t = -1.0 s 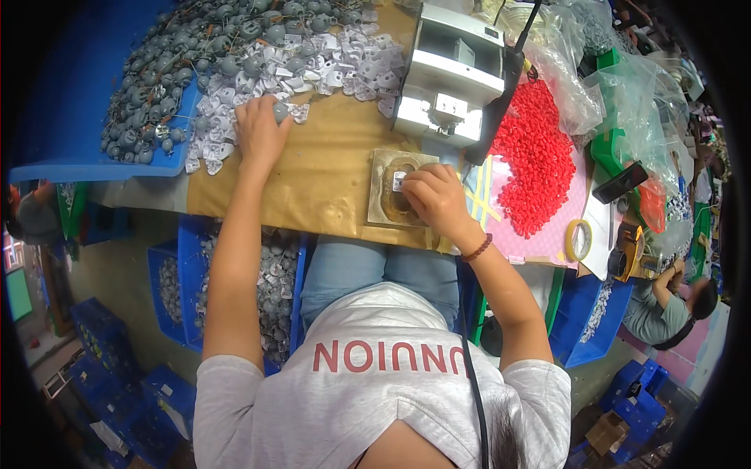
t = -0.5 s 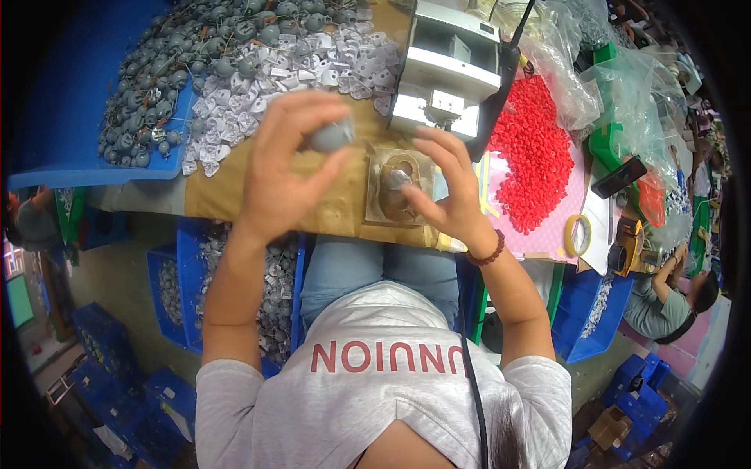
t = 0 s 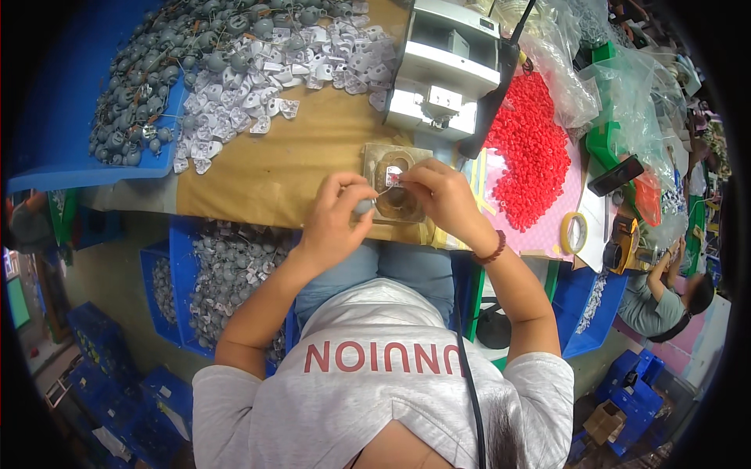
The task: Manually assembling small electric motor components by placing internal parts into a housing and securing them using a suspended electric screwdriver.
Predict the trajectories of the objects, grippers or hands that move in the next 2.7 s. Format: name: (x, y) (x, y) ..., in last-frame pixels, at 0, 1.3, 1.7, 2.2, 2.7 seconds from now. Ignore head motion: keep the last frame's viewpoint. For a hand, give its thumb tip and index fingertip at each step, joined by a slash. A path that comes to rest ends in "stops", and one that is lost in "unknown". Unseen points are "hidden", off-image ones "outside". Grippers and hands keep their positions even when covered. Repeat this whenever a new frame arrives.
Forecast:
grey round motor housing with wires: (364, 206) (452, 179) (433, 163) (402, 170) hidden
left hand: (367, 211)/(370, 194) (382, 203)/(397, 179) (382, 202)/(397, 179) (381, 198)/(392, 183) (394, 189)/(399, 163)
right hand: (408, 186)/(403, 178) (442, 180)/(445, 167) (437, 154)/(436, 150) (400, 180)/(413, 169) (407, 169)/(421, 149)

